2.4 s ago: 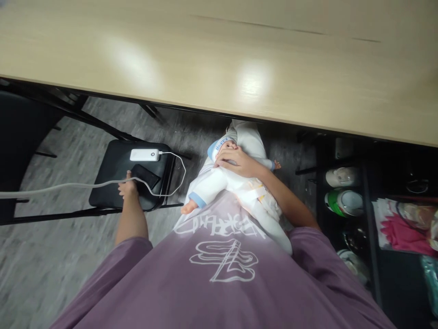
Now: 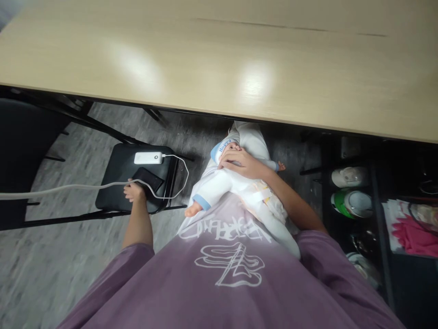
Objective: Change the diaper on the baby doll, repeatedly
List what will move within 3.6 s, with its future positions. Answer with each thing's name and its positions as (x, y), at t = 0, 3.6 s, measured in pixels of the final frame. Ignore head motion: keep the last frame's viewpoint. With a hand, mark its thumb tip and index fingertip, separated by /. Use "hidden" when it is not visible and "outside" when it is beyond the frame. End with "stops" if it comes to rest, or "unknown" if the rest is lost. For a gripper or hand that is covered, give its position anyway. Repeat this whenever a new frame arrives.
left hand: (138, 182)/(131, 186) (228, 218)/(229, 208)
right hand: (222, 163)/(220, 171) (275, 178)/(271, 176)

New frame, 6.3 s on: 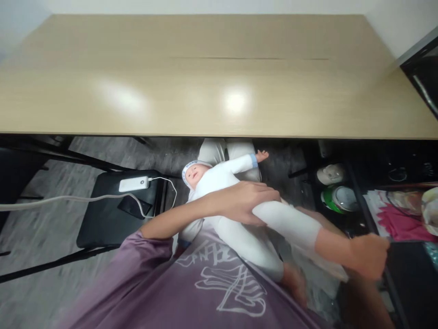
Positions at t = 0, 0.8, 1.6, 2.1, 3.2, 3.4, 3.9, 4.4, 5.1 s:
baby doll in white outfit: (229, 194) (227, 201) (227, 201) (235, 192) (230, 71) (229, 60) (228, 43) (229, 36) (229, 36)
white disposable diaper: hidden (243, 157) (241, 149) (241, 149) (241, 149) (241, 149) (241, 149) (241, 149) (250, 188)
left hand: (271, 221)/(278, 208) (264, 237)/(276, 229) (202, 210)/(195, 195) (195, 190)/(188, 166) (201, 61)/(190, 59) (201, 52)/(189, 49) (198, 47)/(186, 33) (229, 181)/(226, 176) (251, 175)/(250, 171)

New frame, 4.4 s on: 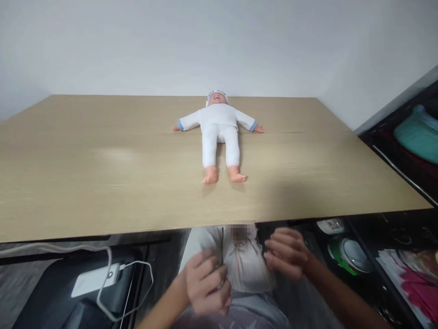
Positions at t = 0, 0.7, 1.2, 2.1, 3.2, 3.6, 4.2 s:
baby doll in white outfit: (219, 122) (219, 122) (219, 122) (219, 122) (212, 117) (215, 111) (214, 123)
white disposable diaper: (245, 260) (264, 328) (237, 262) (228, 212) (223, 204) (218, 159) (214, 156)
left hand: (232, 296)/(226, 280) (264, 311)/(257, 279) (235, 264)/(233, 242) (196, 183)/(198, 169) (234, 129)/(235, 114) (228, 113)/(230, 100) (225, 154)/(230, 143)
right hand: (259, 248)/(262, 246) (265, 294)/(262, 276) (243, 260)/(246, 250) (214, 217)/(209, 198) (210, 188)/(202, 170) (204, 147)/(203, 136) (226, 152)/(233, 127)

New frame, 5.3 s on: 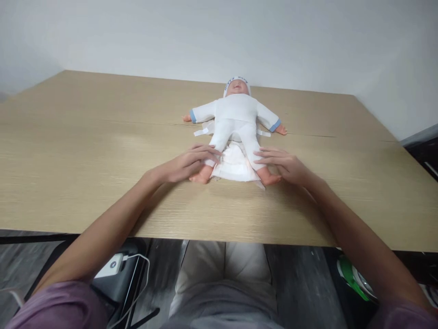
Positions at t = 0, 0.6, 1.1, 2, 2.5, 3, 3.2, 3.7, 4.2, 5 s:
baby doll in white outfit: (236, 120) (238, 144) stops
white disposable diaper: (235, 158) (237, 145) (236, 124) (243, 152) (243, 153) (243, 152) (244, 152) (232, 152) (234, 151) (238, 153)
left hand: (208, 165)/(221, 164) (221, 145)/(218, 146) (227, 103)/(226, 107) (259, 131)/(254, 129) (262, 150)/(257, 133) (257, 148)/(255, 123) (245, 144)/(241, 121) (206, 155)/(195, 152) unknown
right hand: (270, 162)/(256, 165) (257, 149)/(255, 155) unknown

